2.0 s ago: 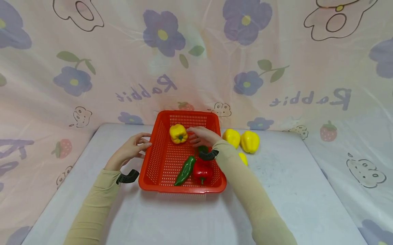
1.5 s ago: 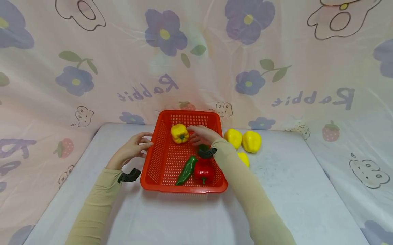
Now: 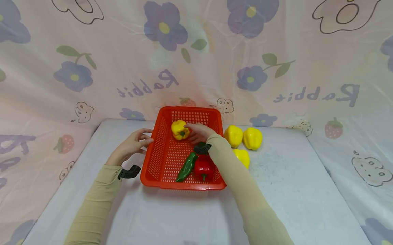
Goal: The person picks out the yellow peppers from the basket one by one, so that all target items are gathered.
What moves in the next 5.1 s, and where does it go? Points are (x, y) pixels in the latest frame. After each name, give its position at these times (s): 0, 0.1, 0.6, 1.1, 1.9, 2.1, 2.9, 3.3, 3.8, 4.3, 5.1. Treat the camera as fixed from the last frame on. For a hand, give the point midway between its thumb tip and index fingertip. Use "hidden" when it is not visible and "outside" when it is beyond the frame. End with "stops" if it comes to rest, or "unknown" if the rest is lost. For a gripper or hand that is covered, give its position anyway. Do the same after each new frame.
yellow bell pepper: (180, 130) (180, 130) (179, 130) (178, 130) (178, 130) (178, 130) (178, 130) (177, 128) (181, 128) (184, 128) (190, 129)
right hand: (186, 127) (186, 127) (185, 127) (184, 127) (183, 129) (183, 129) (184, 128) (184, 127) (189, 124) (190, 122) (194, 122)

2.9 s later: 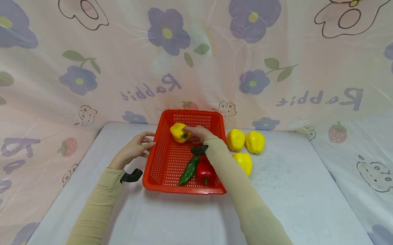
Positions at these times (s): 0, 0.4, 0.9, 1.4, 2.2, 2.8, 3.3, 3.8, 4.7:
yellow bell pepper: (180, 133) (180, 131) (184, 130) (186, 130) (192, 131) (202, 133) (209, 134) (219, 133) (239, 143)
right hand: (186, 131) (187, 130) (191, 127) (192, 125) (197, 125) (204, 123) (211, 125) (220, 124) (241, 133)

